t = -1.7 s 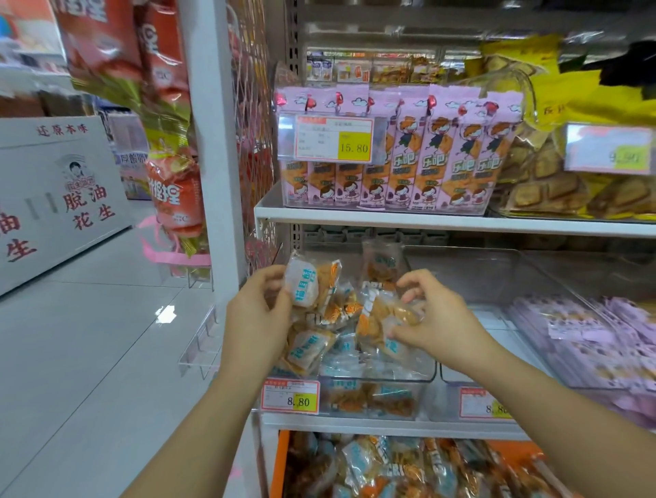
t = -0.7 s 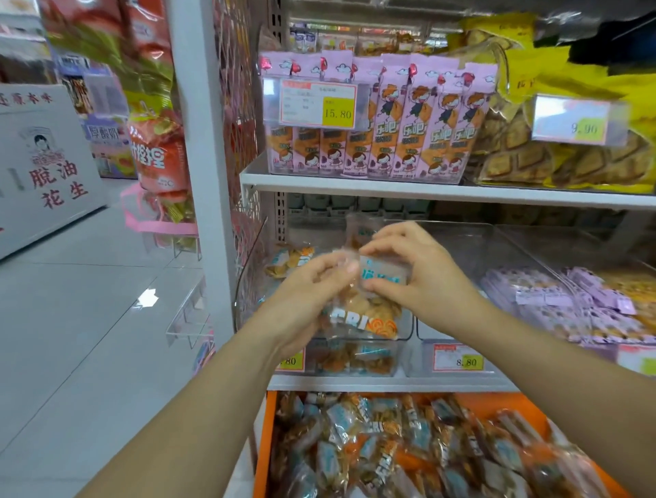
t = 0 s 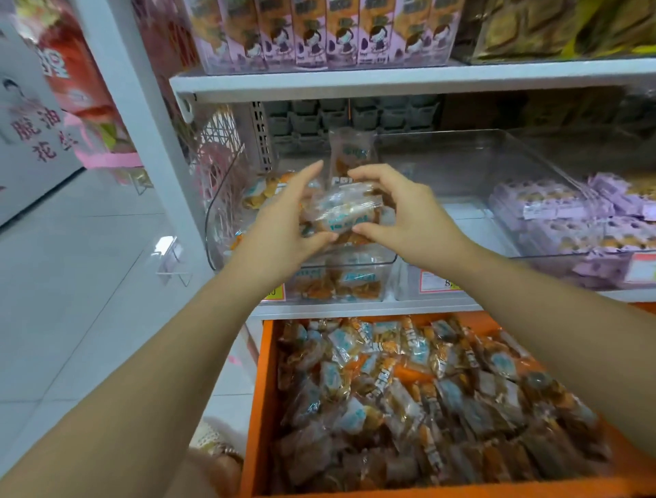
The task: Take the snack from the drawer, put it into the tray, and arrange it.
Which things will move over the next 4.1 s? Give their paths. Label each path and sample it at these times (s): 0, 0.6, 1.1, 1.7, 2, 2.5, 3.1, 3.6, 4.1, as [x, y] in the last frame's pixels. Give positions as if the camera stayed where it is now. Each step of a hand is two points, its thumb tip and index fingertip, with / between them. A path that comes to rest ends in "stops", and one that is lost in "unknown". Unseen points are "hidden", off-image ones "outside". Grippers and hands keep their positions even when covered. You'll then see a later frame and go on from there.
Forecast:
clear snack packet with teal label: [346, 216] [356, 163] [352, 171] [353, 172] stops
clear snack packet with teal label: [260, 227] [260, 227] [260, 227] [260, 227] [260, 227] [260, 227] [266, 242] [258, 234] [219, 204]
left hand: [339, 233]/[326, 160] [347, 172]/[339, 144] [340, 171]/[341, 141] [339, 166]/[335, 128] [346, 181]/[350, 122] [349, 189]/[348, 138] [255, 229]/[256, 199] [262, 260]/[253, 197] [223, 203]/[212, 191]
right hand: [352, 226]/[346, 172] [381, 214]/[384, 170] [383, 213]/[383, 169] [381, 212]/[382, 169] [381, 211]/[382, 168] [382, 211]/[382, 168] [308, 226]/[301, 206] [254, 236]/[270, 192] [292, 209]/[290, 184]

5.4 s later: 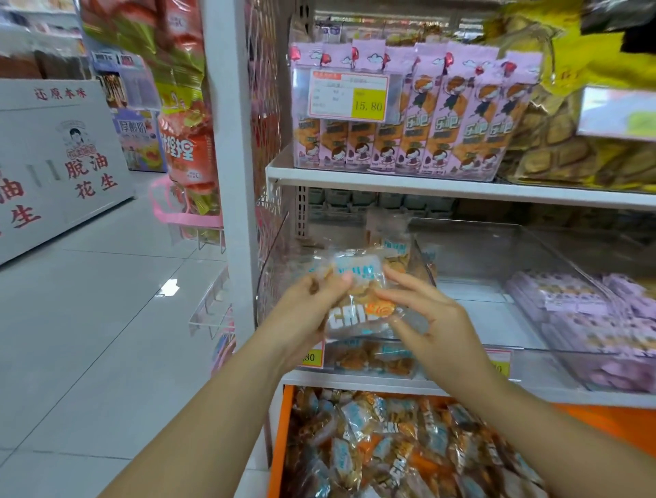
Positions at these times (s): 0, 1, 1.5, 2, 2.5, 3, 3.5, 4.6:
clear snack packet with teal label: [357, 295] [421, 258] [396, 254] [383, 262] [385, 272] hidden hidden hidden
clear snack packet with teal label: hidden [358, 295] [320, 241] [331, 241] [359, 252] [336, 272] [359, 278] [332, 258]
clear snack packet with teal label: hidden hidden hidden hidden hidden [403, 254] [390, 252] [374, 275]
left hand: [352, 272]/[359, 280] [370, 314]/[366, 272] [319, 257]/[315, 232] [325, 257]/[327, 230] [345, 274]/[358, 244] [341, 263]/[337, 237] [338, 250]/[366, 250] [336, 269]/[335, 231]
right hand: [385, 314]/[370, 284] [438, 261]/[447, 237] [409, 251]/[408, 226] [387, 251]/[384, 229] [368, 246]/[367, 239] [404, 261]/[403, 253] [376, 282]/[376, 274] [387, 259]/[381, 251]

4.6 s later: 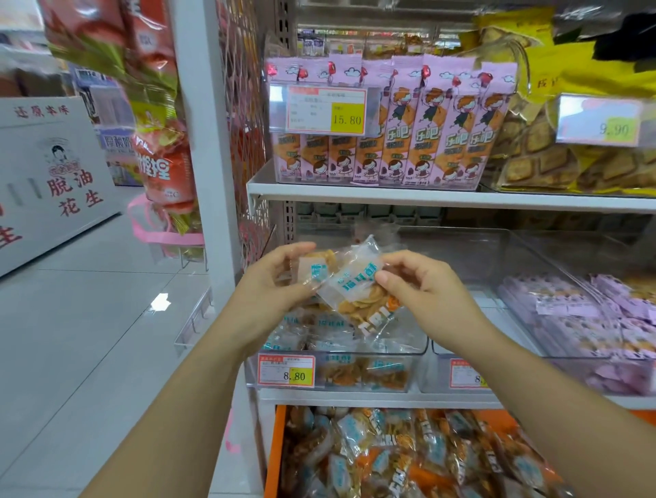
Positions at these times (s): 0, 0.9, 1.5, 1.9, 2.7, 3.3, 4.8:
clear snack packet with teal label: [320, 272] [378, 262] hidden hidden hidden hidden hidden
clear snack packet with teal label: [361, 290] [378, 296] [382, 285] [386, 291] [379, 291] [380, 291] [387, 283]
left hand: [322, 285]/[320, 245] [364, 298]/[373, 244] [382, 316]/[359, 257] [388, 311]/[362, 270] [380, 310]/[359, 283] [289, 342]/[293, 341] [382, 486]/[379, 462]
right hand: [374, 272]/[367, 265] [388, 294]/[395, 280] [396, 282]/[398, 242] [407, 281]/[400, 244] [412, 329]/[377, 271] [383, 302]/[376, 260] [457, 496]/[445, 472]

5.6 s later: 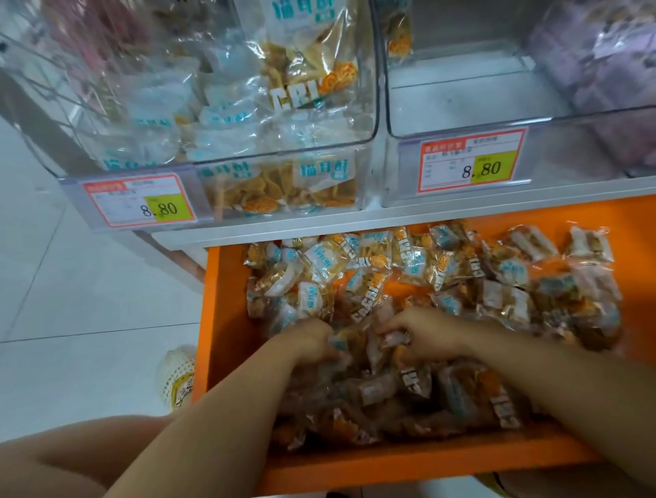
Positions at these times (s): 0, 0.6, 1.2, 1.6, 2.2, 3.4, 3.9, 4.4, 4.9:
clear snack packet with teal label: [343, 347] [334, 305] outside outside outside [130, 125] [124, 132] [130, 116] [121, 120]
clear snack packet with teal label: hidden [389, 303] outside outside hidden outside stops
clear snack packet with teal label: [402, 359] [447, 348] [193, 63] [177, 38] hidden [147, 45] stops
clear snack packet with teal label: hidden [428, 277] hidden hidden hidden outside stops
left hand: [347, 353]/[334, 351] [333, 316]/[308, 329] outside outside outside [60, 129]/[97, 89] [68, 142]/[93, 107] [65, 137]/[93, 105] [73, 154]/[122, 128]
right hand: [396, 356]/[369, 322] [436, 345]/[394, 278] unknown

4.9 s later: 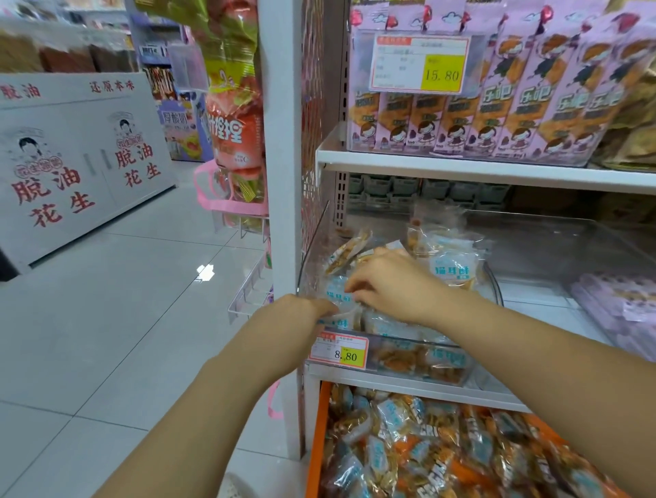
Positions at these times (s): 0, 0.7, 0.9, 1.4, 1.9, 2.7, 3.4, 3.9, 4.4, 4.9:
clear snack packet with teal label: [346, 252] [346, 252] [346, 252] [346, 252] [346, 252] [346, 252] [346, 252] [361, 243] [368, 244] [367, 276]
clear snack packet with teal label: [380, 276] [380, 276] [380, 276] [380, 276] [380, 276] [380, 276] [380, 276] [381, 296] [399, 294] [406, 292]
left hand: [318, 313]/[340, 303] [319, 316]/[343, 308] [331, 315]/[342, 314] [345, 314]/[335, 325] [315, 302]/[334, 286] [310, 313]/[325, 309] [329, 300]/[335, 300] [352, 253]/[352, 241] [345, 262]/[366, 245] [381, 301]/[369, 267]
right hand: [348, 286]/[338, 283] [355, 291]/[344, 296] [352, 293]/[345, 295] [347, 297]/[347, 295] [361, 303]/[345, 299] [345, 324]/[360, 341] [377, 295]/[366, 291] [368, 310]/[364, 278] [428, 249]/[409, 268] [402, 305]/[408, 275]

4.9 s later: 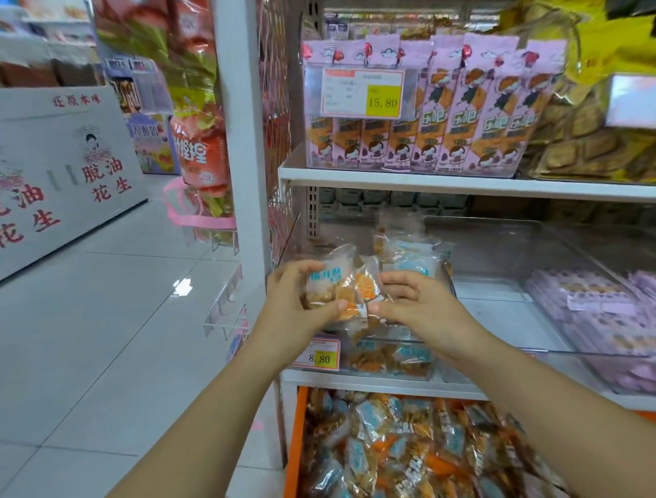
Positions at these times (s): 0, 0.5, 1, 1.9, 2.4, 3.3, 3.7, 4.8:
clear snack packet with teal label: [330, 282] [311, 285] [311, 280] [234, 244] [304, 276] [318, 263] [323, 256] [339, 261]
clear snack packet with teal label: [369, 295] [396, 282] [345, 292] [271, 252] [344, 296] [336, 260] [346, 267] [348, 282]
clear snack packet with teal label: [351, 262] [351, 262] [350, 257] [348, 246] [395, 248] [355, 289] [362, 292] [356, 304]
left hand: [345, 305]/[333, 273] [306, 288]/[310, 266] [322, 267]/[296, 249] [277, 266]/[209, 189] [343, 317]/[311, 237] [343, 288]/[326, 261] [371, 310]/[298, 230] [358, 317]/[331, 253]
right hand: [365, 308]/[371, 280] [408, 271]/[404, 248] [355, 292]/[371, 282] [337, 271]/[347, 261] [400, 265]/[404, 237] [354, 301]/[356, 277] [355, 309]/[354, 281] [363, 310]/[370, 254]

